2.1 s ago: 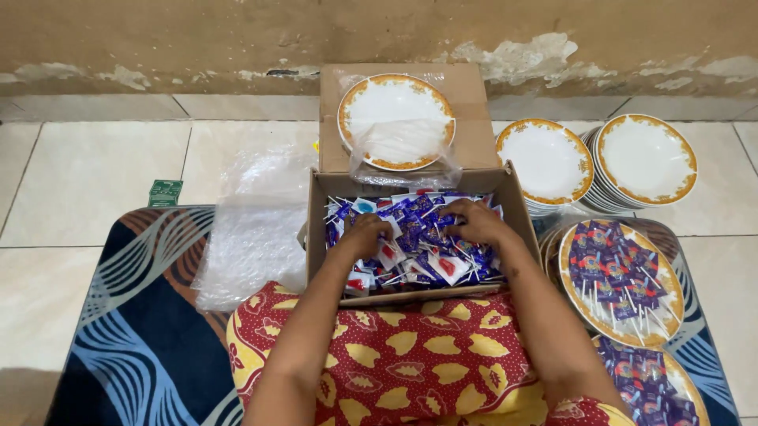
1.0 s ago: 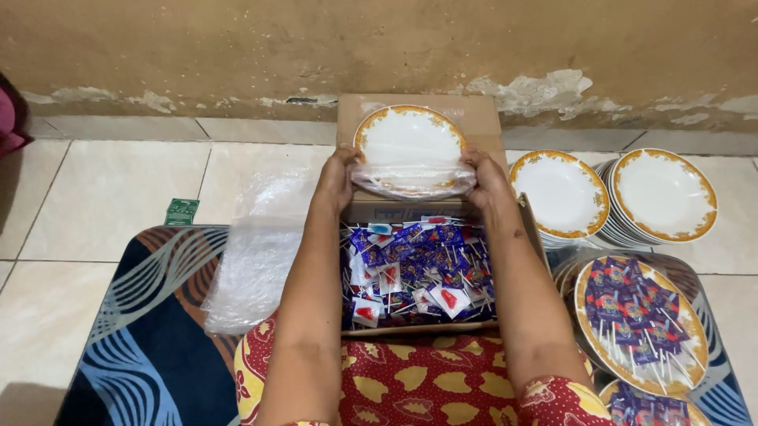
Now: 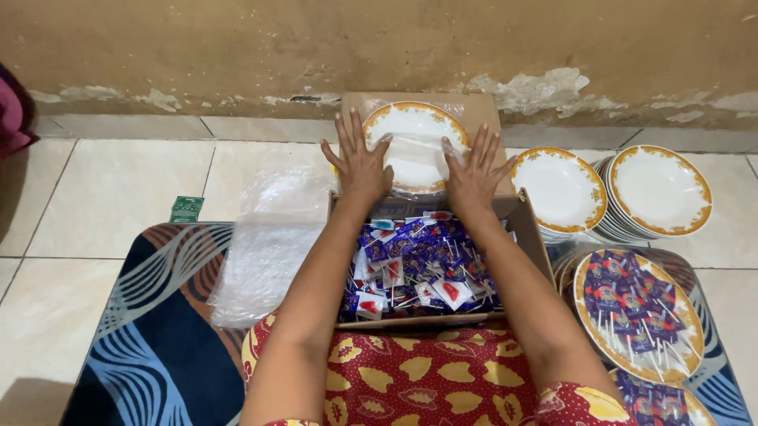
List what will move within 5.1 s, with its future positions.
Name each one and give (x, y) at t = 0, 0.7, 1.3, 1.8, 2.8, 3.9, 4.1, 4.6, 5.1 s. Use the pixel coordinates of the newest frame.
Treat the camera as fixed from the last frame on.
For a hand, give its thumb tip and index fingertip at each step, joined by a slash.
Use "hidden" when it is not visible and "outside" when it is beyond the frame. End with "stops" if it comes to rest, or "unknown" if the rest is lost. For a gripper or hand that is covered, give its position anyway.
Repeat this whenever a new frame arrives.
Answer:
purple-wrapped lollipop: hidden hidden hidden (376, 238) (394, 135) stops
purple-wrapped lollipop: hidden hidden hidden (461, 240) (430, 140) stops
purple-wrapped lollipop: hidden hidden hidden hidden hidden (368, 231) (383, 224) (384, 227) (385, 231)
left hand: (389, 168)/(389, 142) (358, 197)/(363, 190) (371, 248)/(372, 246) (357, 258)/(360, 253) (365, 220)/(369, 216) (367, 263)/(365, 261) (367, 258)/(369, 250) (372, 256)/(374, 249) (374, 261)/(375, 254)
right hand: (451, 168)/(442, 146) (490, 188)/(476, 181) (458, 224)/(461, 221) (488, 249)/(489, 247) (467, 213)/(477, 217) (461, 245)/(465, 244) (475, 241)/(476, 241) (477, 241)/(482, 240) (478, 247)/(485, 245)

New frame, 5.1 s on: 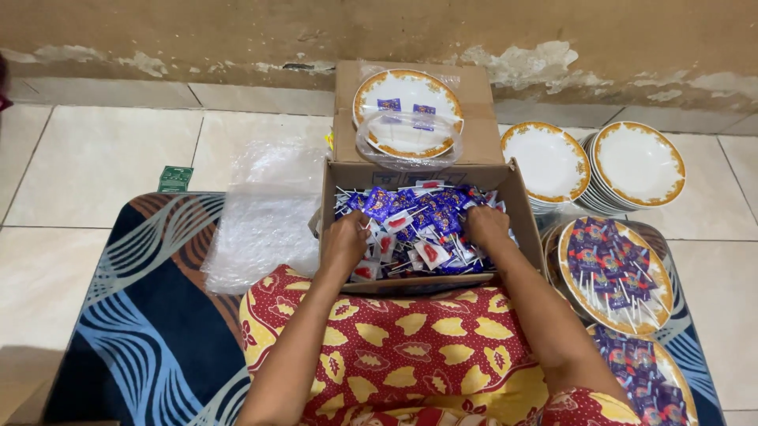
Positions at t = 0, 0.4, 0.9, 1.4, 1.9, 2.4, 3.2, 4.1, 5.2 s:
purple-wrapped lollipop: (379, 204) (380, 182) (404, 128) (404, 116) (404, 116) (404, 116) hidden hidden hidden
purple-wrapped lollipop: hidden (467, 196) (434, 129) (435, 118) (435, 118) (435, 118) hidden hidden hidden
purple-wrapped lollipop: hidden hidden hidden hidden hidden (361, 202) (403, 104) (402, 103) hidden
purple-wrapped lollipop: hidden hidden hidden hidden hidden (445, 200) (438, 111) stops
left hand: (368, 233)/(369, 227) (369, 216)/(372, 207) (394, 138)/(397, 138) (376, 211)/(380, 210) (386, 217)/(384, 211) (355, 226)/(359, 225) (394, 141)/(403, 126) (402, 223)/(399, 217) (372, 213)/(374, 212)
right hand: (468, 223)/(474, 221) (473, 215)/(478, 216) (434, 142)/(437, 149) (436, 209)/(430, 205) (460, 222)/(460, 218) (458, 219)/(460, 216) (438, 139)/(438, 134) (452, 215)/(452, 214) (477, 194)/(478, 192)

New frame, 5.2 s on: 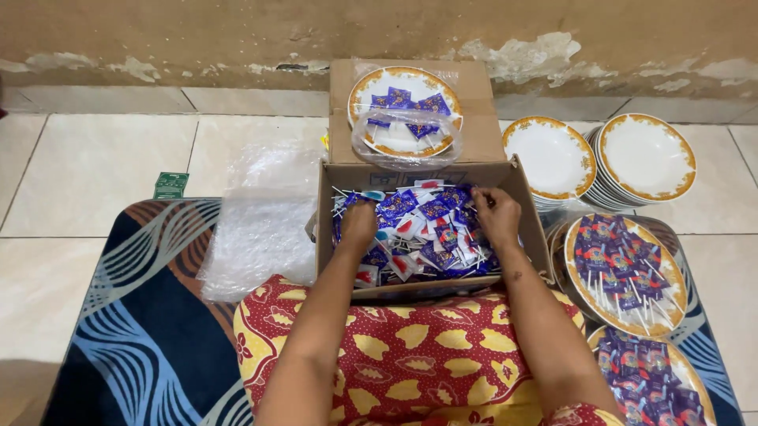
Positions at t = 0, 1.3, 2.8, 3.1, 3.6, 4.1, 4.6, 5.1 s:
purple-wrapped lollipop: hidden (382, 207) (397, 130) (397, 130) (397, 130) (397, 130) hidden hidden
purple-wrapped lollipop: (457, 198) (470, 202) (424, 125) (424, 125) (424, 125) (424, 125) hidden hidden
purple-wrapped lollipop: hidden hidden hidden hidden (363, 205) (378, 190) (396, 128) (396, 130)
purple-wrapped lollipop: hidden hidden hidden hidden (438, 222) (439, 189) (420, 127) (421, 128)
left hand: (370, 216)/(372, 215) (369, 233)/(371, 224) (393, 227)/(396, 227) (386, 216)/(391, 212) (377, 239)/(384, 234) (356, 220)/(362, 215) (378, 136)/(380, 129) (358, 206)/(365, 195)
right hand: (475, 193)/(476, 192) (488, 223)/(487, 215) (439, 220)/(432, 210) (436, 208)/(442, 205) (455, 223)/(450, 211) (461, 202)/(462, 197) (422, 130)/(433, 130) (474, 184)/(475, 182)

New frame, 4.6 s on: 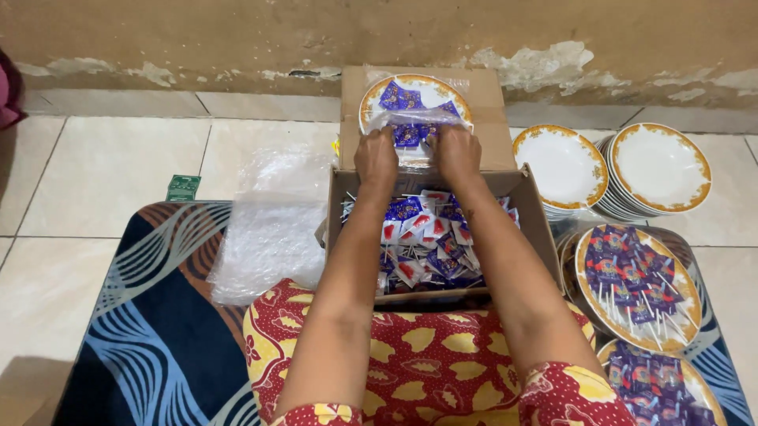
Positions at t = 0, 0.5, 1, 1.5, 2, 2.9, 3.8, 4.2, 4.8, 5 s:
purple-wrapped lollipop: hidden hidden hidden (385, 218) (409, 137) stops
purple-wrapped lollipop: hidden hidden hidden (452, 212) (438, 137) stops
purple-wrapped lollipop: hidden hidden hidden hidden hidden (469, 205) (472, 192) (473, 191) (482, 188) (483, 185)
left hand: (387, 143)/(389, 137) (366, 212)/(373, 201) (367, 225)/(372, 213) (371, 237)/(371, 226) (394, 154)/(398, 151) (373, 225)/(379, 222) (395, 220)/(377, 208) (405, 237)/(385, 209) (414, 237)/(413, 218) (420, 239)/(437, 200)
right hand: (431, 138)/(442, 138) (482, 193)/(484, 191) (433, 210)/(434, 210) (477, 235)/(479, 233) (451, 154)/(454, 150) (481, 219)/(480, 215) (493, 211)/(493, 209) (496, 209)/(493, 209) (503, 207)/(499, 207) (504, 207)/(502, 205)

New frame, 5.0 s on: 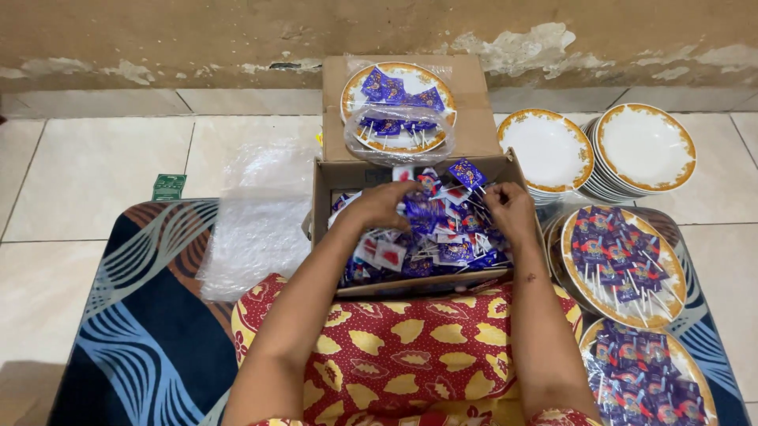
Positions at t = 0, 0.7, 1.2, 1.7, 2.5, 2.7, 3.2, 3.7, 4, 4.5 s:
purple-wrapped lollipop: (467, 174) (468, 173) (462, 175) (455, 188) (426, 133) (419, 115) (417, 112) hidden hidden hidden
purple-wrapped lollipop: hidden hidden hidden (356, 201) (385, 132) (391, 116) (388, 120) hidden hidden hidden
left hand: (405, 231)/(421, 191) (355, 204)/(363, 201) (363, 216)/(363, 204) (363, 228)/(365, 232) (373, 156)/(376, 156) (378, 132)/(380, 130) (355, 207)/(359, 197) (361, 221)/(371, 209) (366, 231)/(366, 225) (360, 235)/(358, 227)
right hand: (488, 196)/(487, 194) (489, 195)/(489, 193) (486, 195)/(482, 193) (476, 202)/(474, 199) (443, 156)/(449, 154) (430, 130)/(432, 128) (462, 181)/(470, 185) (450, 192)/(449, 192) (446, 195)/(447, 194) (442, 205)/(447, 206)

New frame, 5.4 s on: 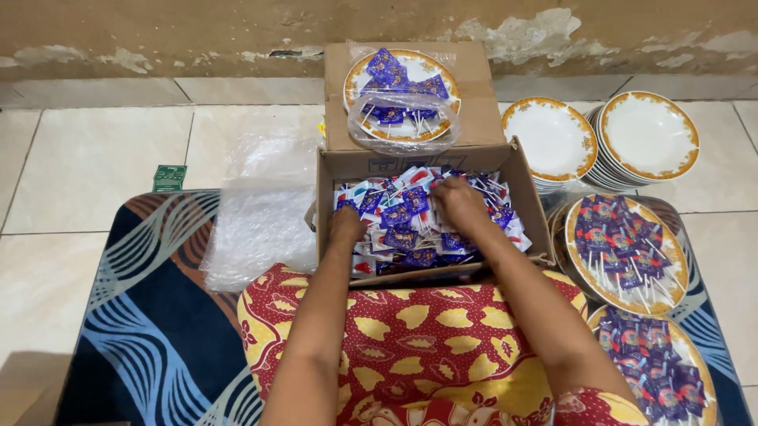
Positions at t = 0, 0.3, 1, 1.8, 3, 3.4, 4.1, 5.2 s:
purple-wrapped lollipop: (371, 202) (369, 200) (377, 202) (381, 190) (392, 115) (392, 115) hidden hidden
purple-wrapped lollipop: hidden hidden (421, 200) (436, 193) (421, 112) (421, 112) hidden hidden
purple-wrapped lollipop: hidden hidden hidden hidden hidden (392, 183) (385, 124) (385, 109)
purple-wrapped lollipop: hidden hidden hidden hidden (436, 211) (430, 203) (418, 122) (415, 108)
left hand: (364, 228)/(357, 223) (364, 227)/(357, 221) (364, 227)/(361, 223) (363, 224)/(365, 216) (394, 198)/(395, 197) (379, 204)/(378, 200) (373, 149)/(380, 145) (382, 222)/(357, 196)
right hand: (434, 200)/(434, 198) (397, 224)/(392, 215) (428, 221)/(438, 208) (445, 213)/(447, 213) (438, 212)/(443, 212) (434, 221)/(444, 219) (429, 143)/(426, 148) (431, 196)/(426, 192)

